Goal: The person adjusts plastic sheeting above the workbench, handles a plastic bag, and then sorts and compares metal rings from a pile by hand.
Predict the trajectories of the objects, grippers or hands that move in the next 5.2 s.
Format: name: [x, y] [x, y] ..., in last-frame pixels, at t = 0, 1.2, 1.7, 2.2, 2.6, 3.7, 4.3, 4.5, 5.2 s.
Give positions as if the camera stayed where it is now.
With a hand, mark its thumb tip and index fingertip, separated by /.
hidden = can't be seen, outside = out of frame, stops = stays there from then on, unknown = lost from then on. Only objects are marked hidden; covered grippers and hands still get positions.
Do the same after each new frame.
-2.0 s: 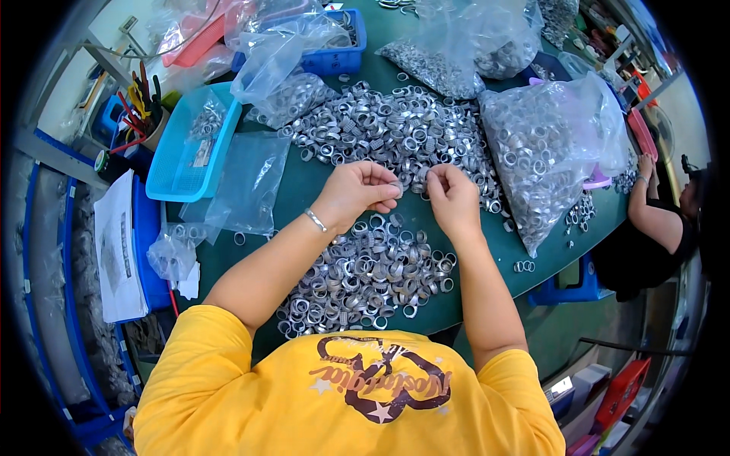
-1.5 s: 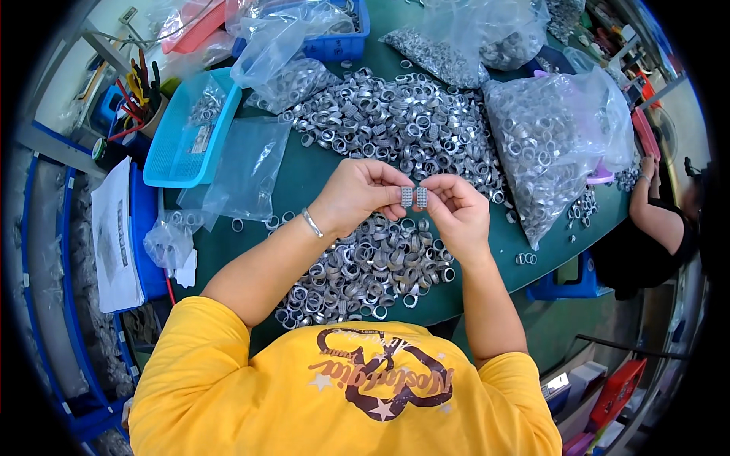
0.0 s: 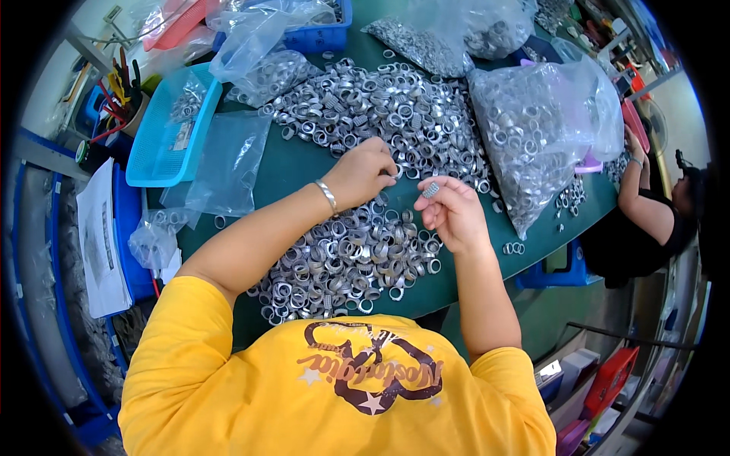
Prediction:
studded silver ring: [430, 190] [398, 239] hidden hidden hidden hidden hidden hidden hidden
studded silver ring: hidden hidden hidden hidden hidden hidden [354, 168] [369, 178] hidden
left hand: [389, 181]/[391, 175] [374, 188]/[372, 166] [285, 60]/[282, 50] [356, 153]/[361, 149] [355, 154]/[359, 151] [328, 198]/[336, 198] [354, 170]/[348, 161] [361, 179]/[365, 170] [360, 221]/[369, 225]
right hand: [431, 187]/[423, 183] [408, 232]/[399, 227] [411, 207]/[406, 200] [385, 166]/[385, 166] [393, 176]/[395, 167] [396, 200]/[391, 194] [407, 170]/[403, 163] [404, 177]/[398, 169] [393, 229]/[387, 223]

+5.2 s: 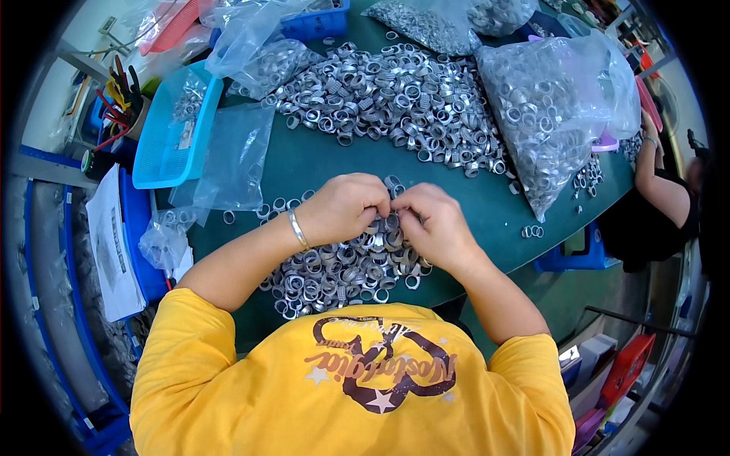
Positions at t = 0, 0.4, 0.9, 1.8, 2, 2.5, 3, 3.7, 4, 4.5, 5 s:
studded silver ring: hidden hidden [413, 149] [389, 180] [391, 179] [284, 64] hidden hidden hidden hidden hidden
studded silver ring: hidden hidden hidden hidden hidden [432, 164] [446, 170] [435, 191] [433, 193] [416, 197] [396, 184]
left hand: [372, 208]/[381, 211] [404, 153]/[410, 144] [406, 154]/[406, 144] [388, 180]/[389, 170] [390, 177]/[388, 169] [268, 64]/[269, 54] [330, 85]/[340, 75] [404, 173]/[404, 171] [389, 181]/[393, 179] [417, 207]/[415, 192] [397, 201]/[396, 171]
right hand: [406, 214]/[400, 208] [444, 162]/[441, 153] [444, 171]/[443, 164] [418, 199]/[414, 194] [430, 164]/[436, 167] [437, 164]/[446, 168] [454, 170]/[456, 159] [436, 185]/[434, 178] [433, 187]/[431, 180] [426, 199]/[429, 192] [432, 163]/[434, 159]

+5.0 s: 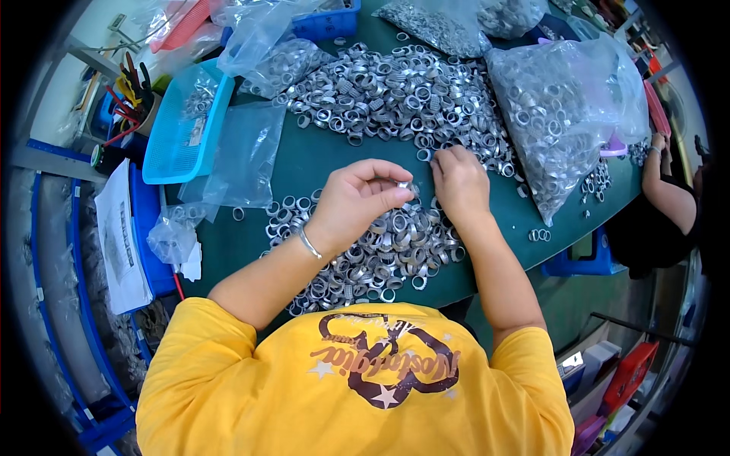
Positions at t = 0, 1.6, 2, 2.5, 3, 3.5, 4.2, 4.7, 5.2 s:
studded silver ring: hidden hidden hidden [426, 162] [421, 191] [423, 198] hidden hidden hidden
studded silver ring: hidden hidden hidden hidden [350, 144] [399, 190] hidden hidden hidden
studded silver ring: hidden hidden hidden hidden hidden hidden [360, 158] [376, 174] [383, 201]
studded silver ring: hidden hidden hidden hidden hidden hidden [423, 142] [420, 152] [404, 199]
left hand: [404, 201]/[404, 171] [405, 209]/[406, 181] [236, 40]/[235, 37] [361, 143]/[357, 130] [352, 151]/[353, 135] [391, 203]/[395, 177] [354, 156]/[356, 152] [368, 171]/[371, 166] [384, 197]/[383, 188]
right hand: [439, 164]/[441, 160] [417, 198]/[416, 191] [449, 177]/[448, 169] [429, 160]/[437, 161] [429, 187]/[436, 170] [426, 194]/[427, 186] [429, 148]/[436, 143] [428, 152]/[432, 147] [403, 194]/[401, 188]

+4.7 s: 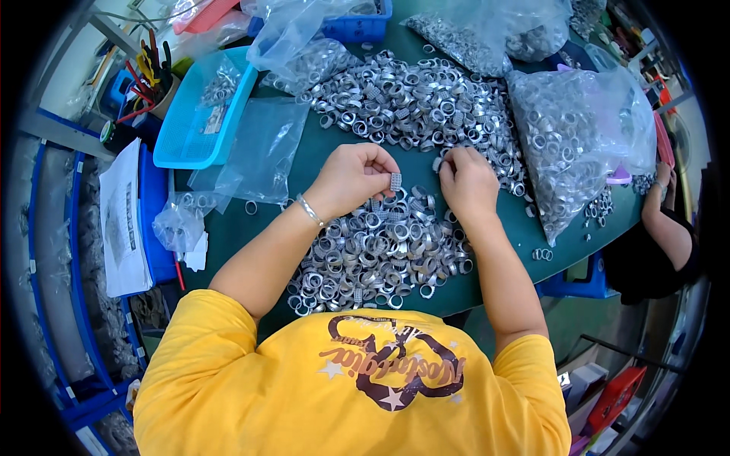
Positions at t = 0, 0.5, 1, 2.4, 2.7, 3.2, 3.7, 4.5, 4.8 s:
studded silver ring: [396, 181] [403, 209] [401, 213] hidden hidden hidden hidden hidden hidden
studded silver ring: [438, 164] [423, 209] [424, 212] hidden hidden hidden hidden hidden hidden
studded silver ring: hidden hidden hidden [497, 188] [502, 210] [502, 219] [498, 221] hidden hidden
studded silver ring: hidden hidden hidden hidden [468, 172] [468, 183] [479, 197] hidden hidden
left hand: [388, 178]/[392, 173] [405, 205]/[404, 196] [403, 208]/[401, 203] [459, 182]/[459, 171] [463, 177]/[461, 167] [462, 176]/[466, 175] [477, 194]/[480, 189] [465, 192]/[472, 185] [470, 181]/[471, 175]
right hand: [446, 165]/[450, 161] [423, 204]/[421, 198] [425, 207]/[424, 199] [498, 192]/[507, 193] [509, 207]/[513, 198] [502, 212]/[501, 204] [498, 216]/[499, 206] [487, 202]/[489, 197] [490, 211]/[488, 206]

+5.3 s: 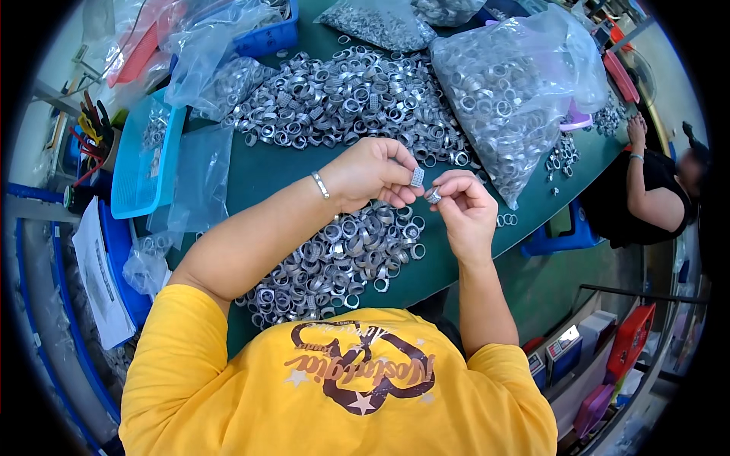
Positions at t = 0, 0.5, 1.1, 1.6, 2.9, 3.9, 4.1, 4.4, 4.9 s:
studded silver ring: [417, 177] [367, 138] hidden hidden hidden hidden hidden hidden hidden
studded silver ring: hidden hidden hidden [426, 163] [412, 179] [410, 204] [407, 206] hidden hidden
studded silver ring: hidden hidden hidden hidden [383, 160] [394, 194] [363, 195] hidden hidden
left hand: [414, 173]/[413, 169] [359, 128]/[359, 119] [254, 73]/[259, 60] [391, 153]/[398, 149] [385, 153]/[384, 147] [381, 186]/[389, 179] [358, 187]/[367, 182] [353, 195]/[363, 193] [376, 211]/[385, 196]
right hand: [438, 195]/[439, 190] [412, 217]/[407, 217] [435, 181]/[436, 174] [430, 161]/[427, 155] [410, 181]/[414, 175] [417, 200]/[417, 193] [416, 205]/[413, 197] [404, 218]/[396, 210] [400, 160]/[401, 151]

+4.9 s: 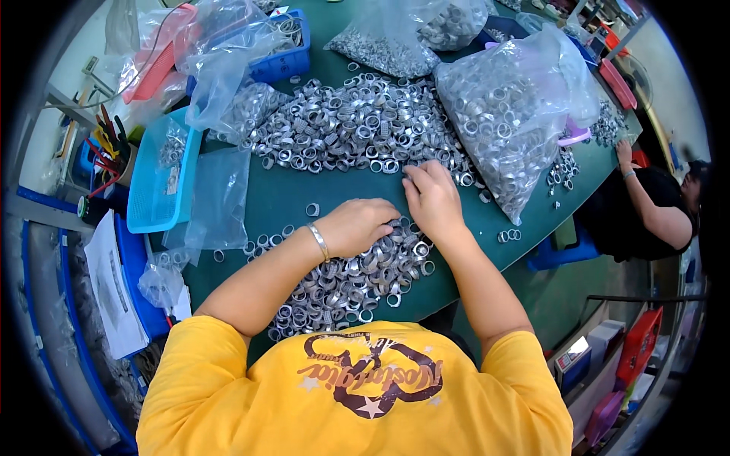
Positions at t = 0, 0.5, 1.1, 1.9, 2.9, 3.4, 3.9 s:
right hand: [409, 182]/[410, 173] [425, 187]/[420, 180] [419, 201]/[416, 194] [404, 176]/[396, 169] [398, 225]/[400, 217] [401, 137]/[402, 129] [440, 199]/[446, 190]

